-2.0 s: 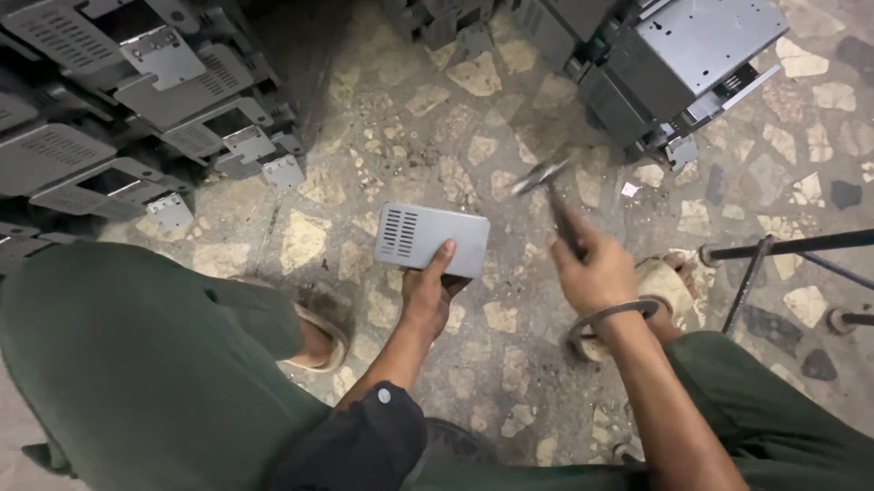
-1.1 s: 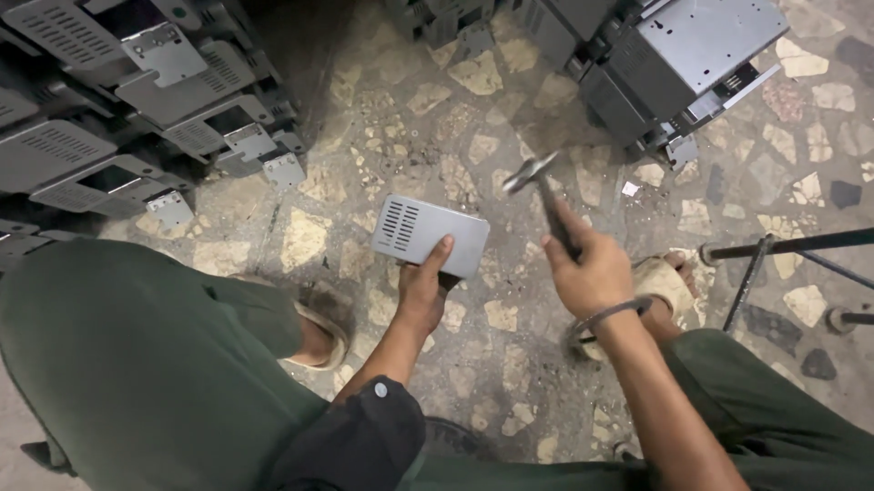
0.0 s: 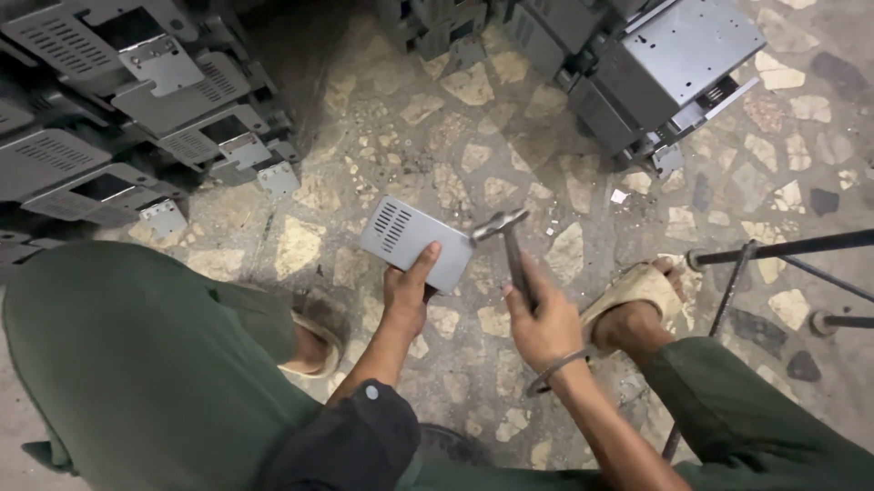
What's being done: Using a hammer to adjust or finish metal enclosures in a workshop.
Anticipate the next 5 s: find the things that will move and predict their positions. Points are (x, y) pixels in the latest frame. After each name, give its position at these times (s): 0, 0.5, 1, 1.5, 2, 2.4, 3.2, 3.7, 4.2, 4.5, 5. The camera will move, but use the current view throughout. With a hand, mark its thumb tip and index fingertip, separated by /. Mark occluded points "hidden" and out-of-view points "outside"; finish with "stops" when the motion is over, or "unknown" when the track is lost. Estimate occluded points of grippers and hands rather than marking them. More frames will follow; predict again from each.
gray vented metal enclosure: (417, 244) (416, 246) (415, 241) (414, 239) (415, 235) (414, 234) (418, 232) (413, 234) (448, 258) stops
small hammer with dark handle: (515, 259) (476, 277) (508, 275) (511, 258) (508, 252) (504, 250) (570, 184) (557, 200) (540, 190) (539, 200) (582, 171)
left hand: (436, 247)/(428, 235) (434, 246)/(432, 239) (431, 242)/(424, 235) (431, 242)/(425, 234) (432, 239)/(425, 230) (432, 239)/(427, 230) (434, 238)/(429, 228) (412, 229)/(406, 219) (443, 228)/(437, 235) stops
right hand: (513, 286)/(530, 249) (477, 310)/(497, 267) (503, 294)/(520, 264) (502, 285)/(522, 250) (506, 290)/(522, 239) (507, 283)/(520, 233) (543, 228)/(559, 192) (545, 231)/(557, 200) (533, 221)/(547, 187) (532, 233)/(553, 196) (554, 207)/(565, 173)

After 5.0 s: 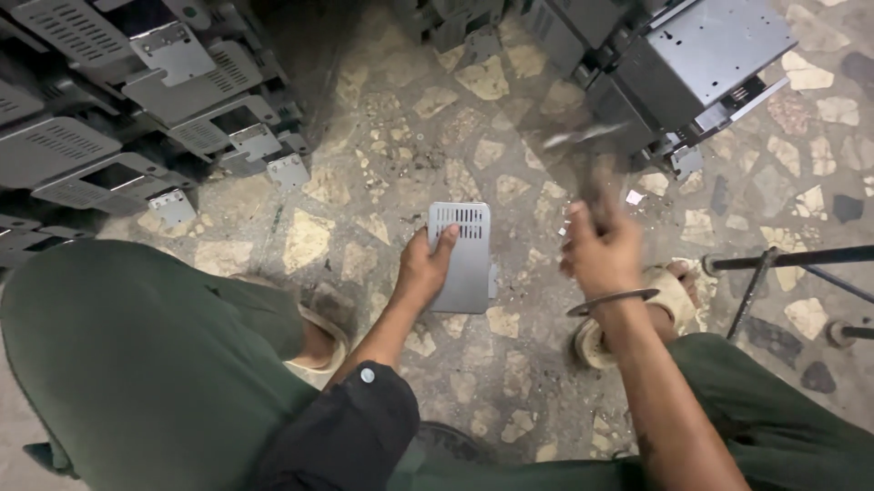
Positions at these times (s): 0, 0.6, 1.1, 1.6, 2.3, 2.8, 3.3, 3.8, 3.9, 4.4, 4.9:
small hammer with dark handle: (598, 175) (527, 212) (527, 223) (532, 219) (573, 148) (547, 185) (531, 209) (581, 184) (580, 203) (572, 220) (543, 224)
right hand: (568, 210)/(581, 177) (547, 221)/(550, 195) (535, 233)/(541, 211) (538, 236)/(543, 210) (558, 189)/(576, 155) (547, 200)/(558, 169) (533, 226)/(537, 194) (553, 220)/(577, 183) (549, 239)/(574, 203) (545, 248)/(566, 218) (536, 250)/(548, 221)

